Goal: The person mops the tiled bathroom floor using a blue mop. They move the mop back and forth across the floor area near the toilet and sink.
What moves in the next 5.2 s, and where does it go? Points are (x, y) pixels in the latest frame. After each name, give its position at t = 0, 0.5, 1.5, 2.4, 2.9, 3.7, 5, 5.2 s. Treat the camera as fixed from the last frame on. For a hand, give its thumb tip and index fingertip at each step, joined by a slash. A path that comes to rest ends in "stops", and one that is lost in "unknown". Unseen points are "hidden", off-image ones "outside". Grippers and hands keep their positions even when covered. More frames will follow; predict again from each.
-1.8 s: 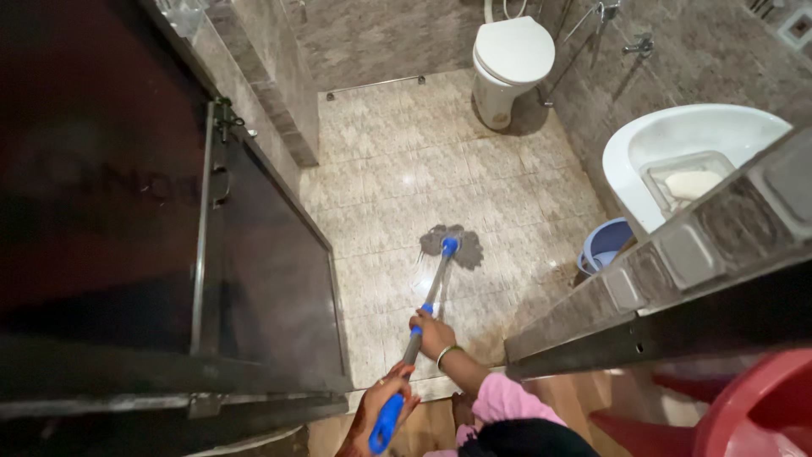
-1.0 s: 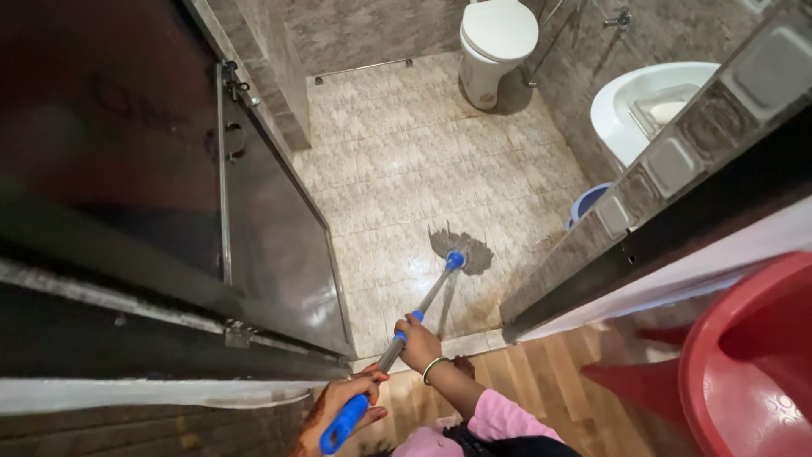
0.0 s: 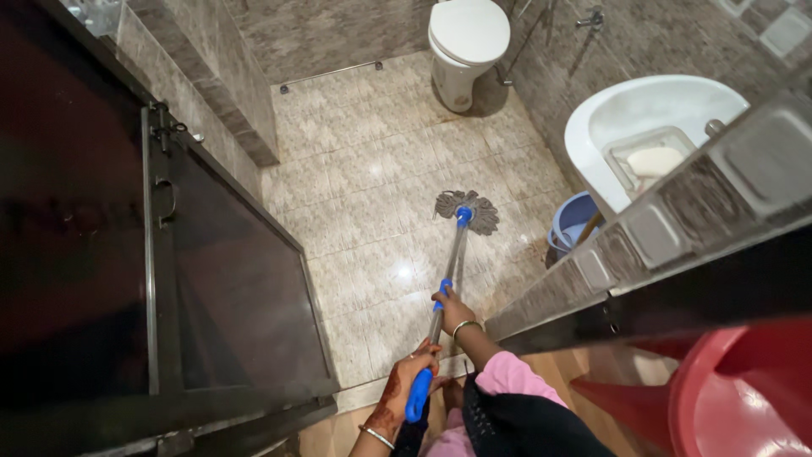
blue-handled string mop: (445, 286) (415, 364) (470, 286) (436, 350) (491, 287) (450, 368) (405, 368) (394, 370)
left hand: (440, 380)/(432, 373) outside (463, 377)/(455, 372) (395, 452)/(382, 445) (481, 373)/(474, 367) outside outside outside
right hand: (438, 312)/(430, 298) (398, 384)/(398, 372) (462, 310)/(455, 300) (418, 367)/(417, 360) (481, 307)/(474, 295) (428, 384)/(429, 374) (384, 393)/(381, 388) (377, 400)/(375, 395)

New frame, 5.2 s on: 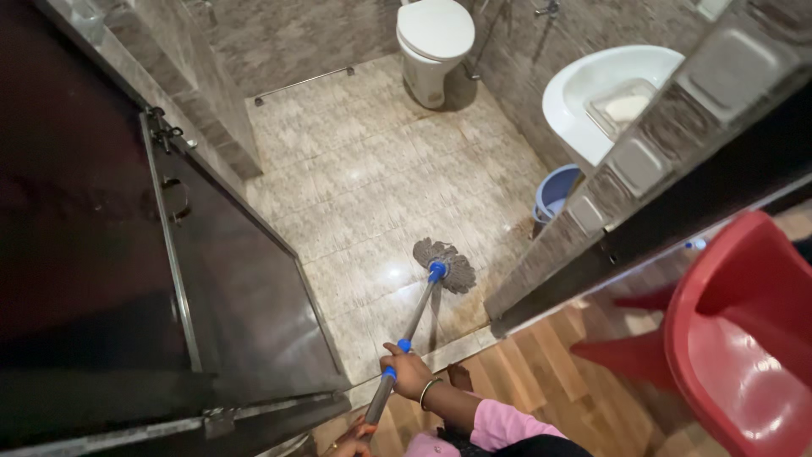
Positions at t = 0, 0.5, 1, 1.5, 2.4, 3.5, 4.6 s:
blue-handled string mop: (403, 345) (437, 251) (432, 302) (399, 373) (396, 302) (361, 287) (347, 367)
left hand: (386, 435)/(374, 437) (439, 320)/(431, 319) (440, 392)/(430, 390) outside (413, 390)/(401, 391) (386, 357)/(373, 358) (363, 452)/(349, 454)
right hand: (389, 377)/(387, 373) (429, 275)/(424, 270) (419, 331)/(415, 318) (395, 414)/(388, 405) (393, 343)/(383, 328) (364, 319)/(355, 314) (347, 398)/(344, 397)

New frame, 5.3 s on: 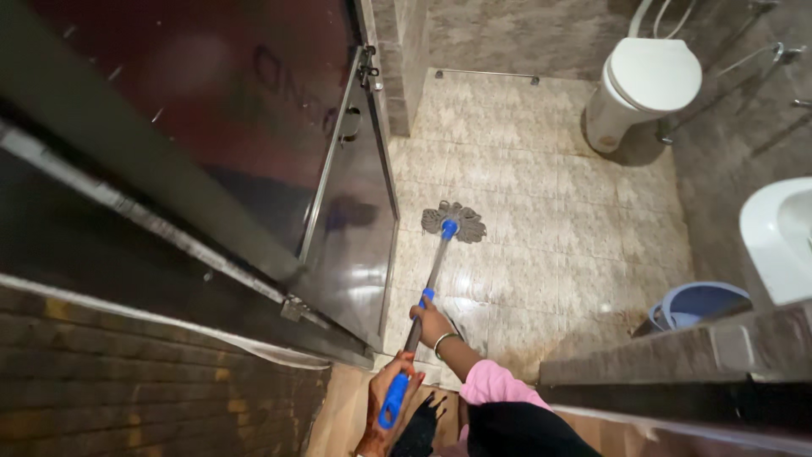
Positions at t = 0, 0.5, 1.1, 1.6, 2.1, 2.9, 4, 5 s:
blue-handled string mop: (428, 294) (395, 375) (419, 298) (422, 304) (407, 367) (445, 293) (451, 305) (445, 371)
left hand: (421, 376)/(410, 375) outside (424, 381)/(413, 375) (428, 402)/(420, 390) outside (450, 391)/(440, 378) (428, 387)/(417, 376) outside/(388, 456)
right hand: (414, 326)/(409, 315) (378, 400)/(375, 396) (408, 325)/(404, 321) (415, 334)/(407, 323) (391, 391)/(389, 381) (441, 324)/(433, 313) (432, 326)/(431, 321) (421, 389)/(421, 380)

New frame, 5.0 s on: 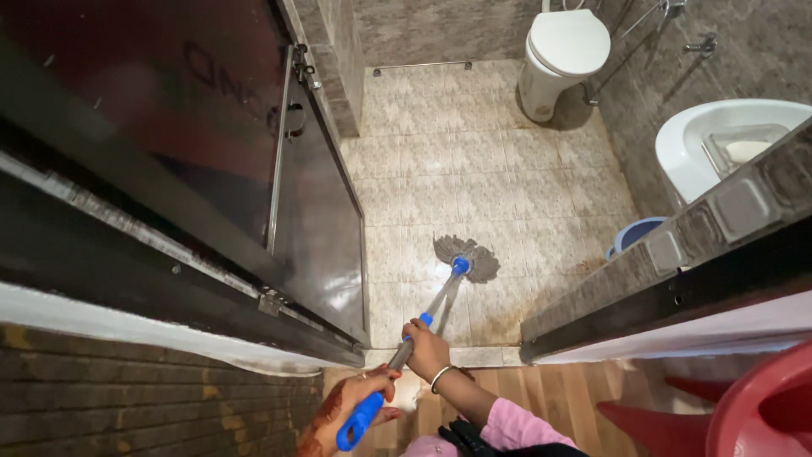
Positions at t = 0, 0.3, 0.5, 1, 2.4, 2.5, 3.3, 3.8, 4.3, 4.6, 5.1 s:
blue-handled string mop: (425, 320) (433, 296) (447, 259) (467, 260) (514, 254) (510, 267) (496, 318) (545, 254) (514, 293) (497, 314) (543, 266)
left hand: (396, 414)/(383, 397) (406, 380)/(394, 370) (426, 334)/(419, 327) (459, 341)/(449, 330) (502, 333)/(500, 320) (498, 349)/(494, 337) (457, 405)/(453, 392) (525, 317)/(519, 311) (471, 369)/(469, 360) (449, 374)/(444, 363) (509, 309)/(509, 312)
right hand: (408, 345)/(406, 337) (413, 321)/(413, 317) (432, 283)/(430, 279) (456, 291)/(452, 282) (503, 283)/(494, 272) (499, 293)/(490, 280) (472, 338)/(470, 332) (525, 282)/(519, 269) (486, 317)/(487, 304) (463, 327)/(470, 324) (516, 286)/(513, 279)

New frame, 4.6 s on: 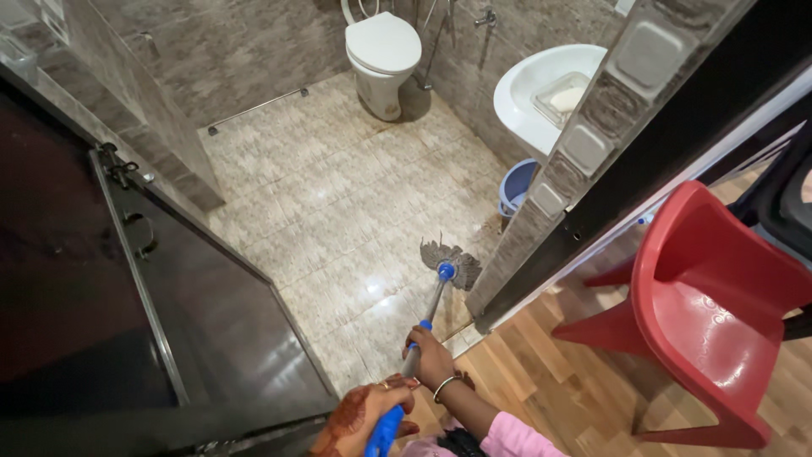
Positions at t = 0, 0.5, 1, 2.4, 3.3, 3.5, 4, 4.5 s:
blue-handled string mop: (425, 326) (446, 260) (454, 268) (451, 277) (407, 288) (420, 248) (419, 285) (407, 343)
left hand: (404, 411)/(396, 402) (433, 316)/(434, 318) (454, 346)/(449, 336) (444, 359)/(437, 346) (390, 371)/(380, 364) (422, 321)/(413, 311) (419, 373)/(409, 359) (421, 441)/(405, 432)
right hand: (404, 351)/(408, 344) (435, 285)/(430, 280) (450, 298)/(441, 288) (445, 308)/(437, 298) (396, 315)/(393, 313) (409, 274)/(406, 273) (402, 327)/(406, 303) (394, 378)/(397, 371)

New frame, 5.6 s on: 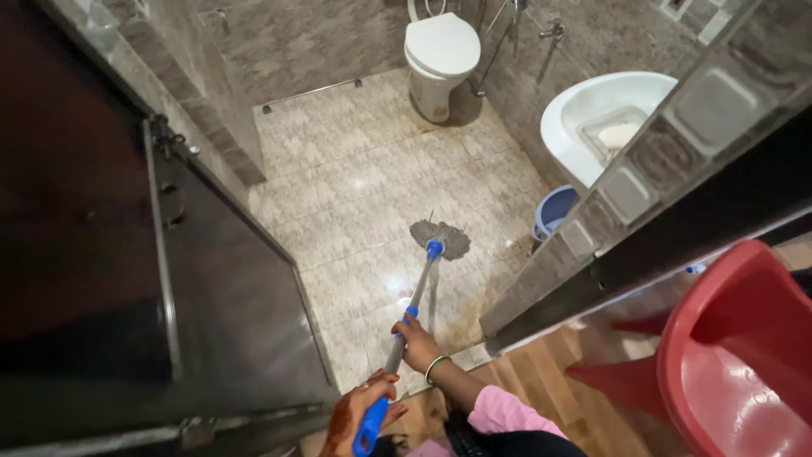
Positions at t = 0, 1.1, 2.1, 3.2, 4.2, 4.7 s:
blue-handled string mop: (411, 312) (418, 262) (368, 355) (367, 360) (337, 296) (336, 377)
left hand: (402, 413)/(388, 400) (427, 335)/(417, 328) (362, 451)/(350, 455) outside (358, 371)/(343, 371) outside
right hand: (401, 345)/(394, 331) (415, 294)/(405, 277) (360, 392)/(357, 390) (361, 392)/(357, 391) (346, 334)/(329, 321) (336, 418)/(329, 418)

